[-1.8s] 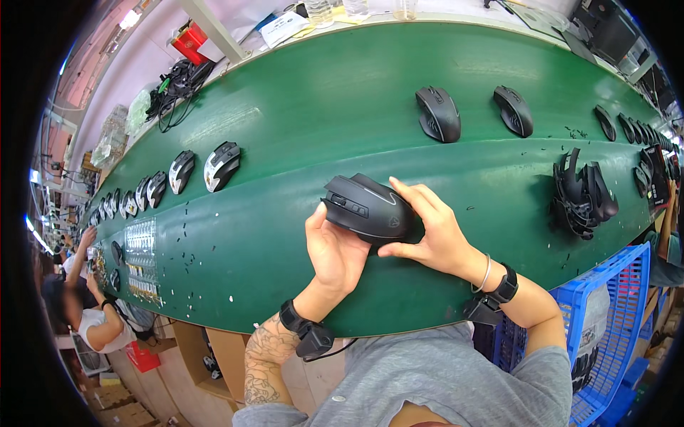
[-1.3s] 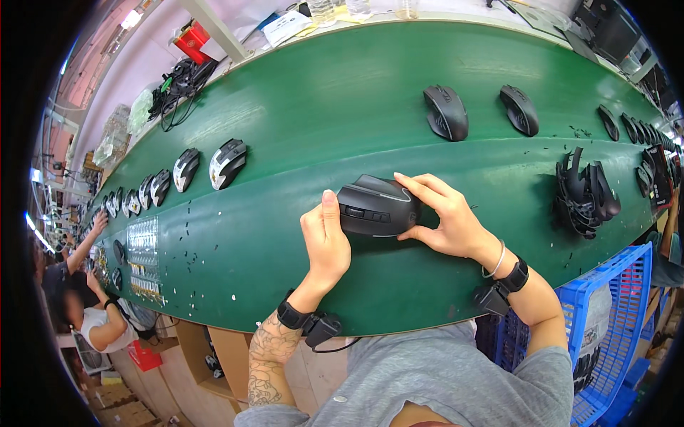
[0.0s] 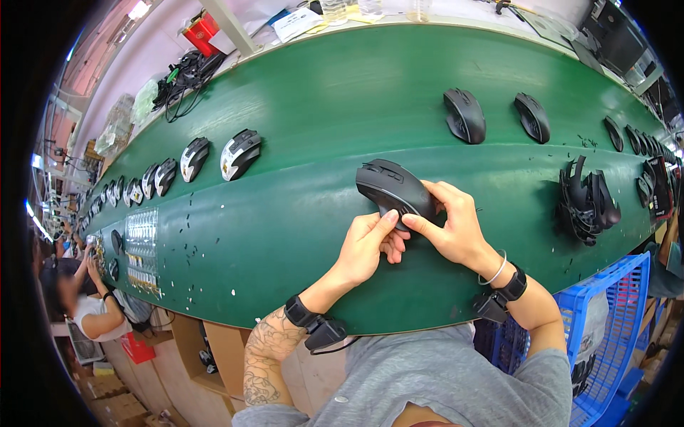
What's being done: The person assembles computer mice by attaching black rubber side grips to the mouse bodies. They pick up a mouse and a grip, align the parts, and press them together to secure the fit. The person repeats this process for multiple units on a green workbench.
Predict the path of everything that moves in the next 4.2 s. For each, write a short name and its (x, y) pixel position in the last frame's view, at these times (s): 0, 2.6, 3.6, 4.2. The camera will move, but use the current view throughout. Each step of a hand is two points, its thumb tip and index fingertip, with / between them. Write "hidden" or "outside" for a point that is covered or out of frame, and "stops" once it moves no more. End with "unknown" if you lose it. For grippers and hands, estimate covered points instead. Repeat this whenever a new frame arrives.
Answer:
black computer mouse: (395, 191) (401, 135) stops
black mouse grip cover: hidden (547, 129) (423, 206) (426, 221)
left hand: (391, 209)/(404, 235) (428, 223)/(421, 211) (410, 207)/(417, 207) (400, 201)/(410, 206)
right hand: (404, 220)/(415, 185) (548, 155)/(559, 124) (446, 222)/(423, 182) (444, 236)/(421, 200)

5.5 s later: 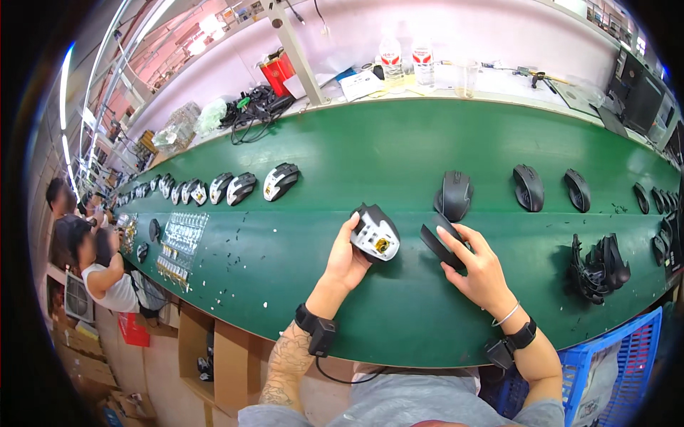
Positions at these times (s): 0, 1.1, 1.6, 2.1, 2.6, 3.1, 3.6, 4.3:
black and white mouse body: (375, 233) (412, 249) (419, 252) (415, 251) (399, 242) (403, 245) (397, 256) (410, 252)
black mouse grip cover: (442, 243) (420, 243) (429, 247) (425, 245) (408, 237) (414, 239) (407, 249) (417, 245)
left hand: (354, 215)/(374, 212) (396, 238)/(410, 235) (429, 253)/(415, 236) (431, 256)/(414, 229) (407, 249)/(391, 216) (408, 251)/(404, 220) (372, 223)/(401, 230) (378, 229)/(409, 227)
right hand: (450, 266)/(443, 230) (422, 280)/(438, 239) (437, 276)/(441, 234) (437, 275)/(440, 234) (443, 253)/(443, 262) (445, 254)/(454, 269) (433, 272)/(449, 274) (433, 277)/(437, 231)

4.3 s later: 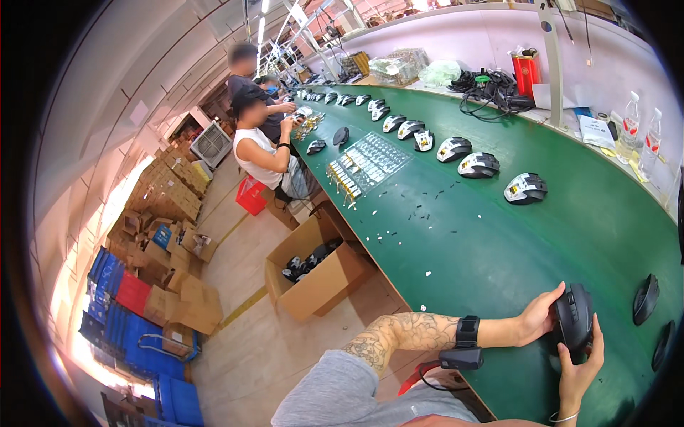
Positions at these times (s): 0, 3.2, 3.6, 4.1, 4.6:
black and white mouse body: (573, 318) (631, 295) stops
black mouse grip cover: hidden hidden (623, 396) (588, 345) (580, 334)
left hand: (561, 280)/(579, 296) (574, 308)/(581, 322) (578, 322)/(582, 326) (578, 335)/(583, 339) (573, 314)/(578, 320)

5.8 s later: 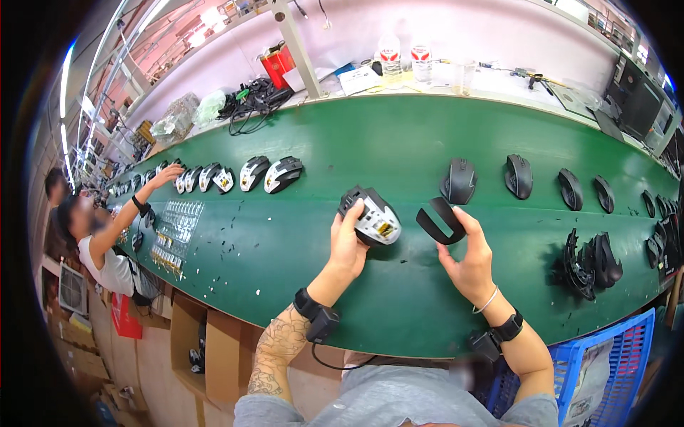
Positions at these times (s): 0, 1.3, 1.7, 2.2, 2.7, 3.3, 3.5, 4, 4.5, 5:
black and white mouse body: (371, 217) (397, 238) (400, 233) (400, 234) (400, 234) (400, 235) (400, 238) (407, 235) (430, 231) (424, 229)
black mouse grip cover: (440, 222) (405, 234) (408, 229) (409, 230) (410, 230) (411, 231) (410, 232) (412, 231) (430, 224) (425, 222)
left hand: (355, 201)/(364, 199) (415, 243)/(390, 217) (406, 231)/(391, 213) (404, 229)/(392, 215) (410, 235)/(392, 210) (413, 237)/(395, 211) (387, 217)/(398, 214) (374, 213)/(399, 220) (379, 214)/(416, 229) (416, 245)/(429, 262)
right hand: (443, 244)/(454, 208) (419, 269)/(428, 218) (436, 245)/(433, 255) (439, 242)/(441, 261) (444, 236)/(439, 251) (443, 239)/(440, 251) (440, 243)/(445, 257) (447, 234)/(442, 249) (463, 221)/(456, 239) (459, 221)/(449, 241)

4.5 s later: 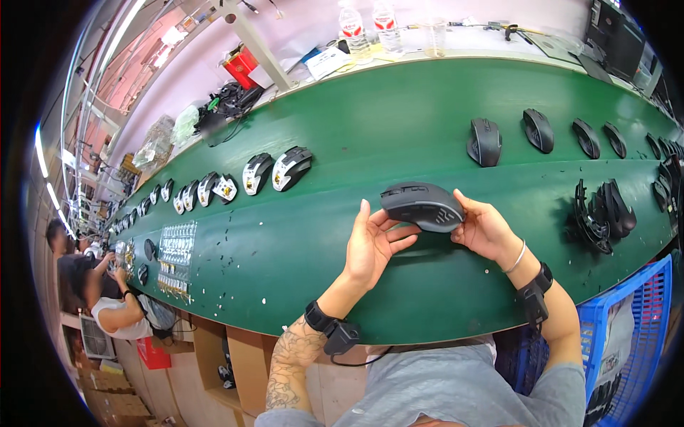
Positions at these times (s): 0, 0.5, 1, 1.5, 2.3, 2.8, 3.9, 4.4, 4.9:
black and white mouse body: (423, 207) (416, 207) (445, 170) (454, 142) stops
black and white mouse body: (292, 168) (292, 168) (292, 168) (292, 168) (292, 168) (292, 168) (292, 168) (318, 158) (368, 208)
black mouse grip cover: hidden hidden hidden hidden (588, 185) (578, 153) (434, 208) (447, 188) (428, 207)
left hand: (366, 199)/(410, 207) (413, 224)/(430, 239) (407, 220)/(431, 237) (415, 231)/(430, 244) (426, 240)/(434, 247) (439, 239)/(442, 227) (390, 191)/(375, 175) (330, 151)/(302, 148) (357, 194)/(367, 189)
right hand: (459, 189)/(455, 210) (455, 190)/(448, 214) (467, 172)/(470, 195) (455, 197)/(463, 170) (588, 186)/(592, 179) (574, 156)/(573, 129) (441, 229)/(434, 193) (454, 208)/(444, 186) (427, 234)/(441, 191)

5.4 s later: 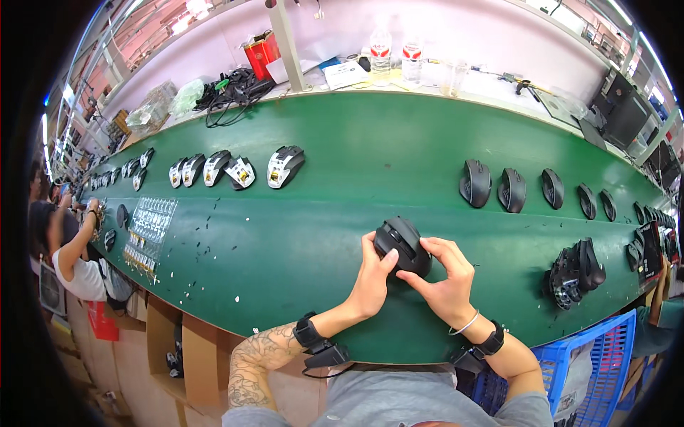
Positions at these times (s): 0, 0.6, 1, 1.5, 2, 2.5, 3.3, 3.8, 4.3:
black and white mouse body: (402, 247) (387, 239) (396, 242) (409, 246) (423, 249) (423, 242) (426, 240) (474, 195) (484, 181)
black mouse grip cover: (406, 242) (389, 232) (393, 235) (402, 239) (412, 234) (415, 228) (416, 226) hidden hidden
left hand: (390, 247)/(389, 233) (389, 242)/(375, 223) (388, 241)/(386, 222) (367, 231)/(387, 226) (356, 221)/(395, 247) (398, 244)/(405, 269) (408, 256)/(404, 273) (434, 378)/(504, 389) (429, 357)/(490, 376)
right hand: (404, 274)/(426, 242) (415, 255)/(418, 255) (419, 255)/(424, 269) (406, 274)/(423, 226) (429, 261)/(424, 247) (422, 252)/(424, 241) (422, 247)/(434, 231) (450, 221)/(464, 198) (546, 233)/(560, 228)

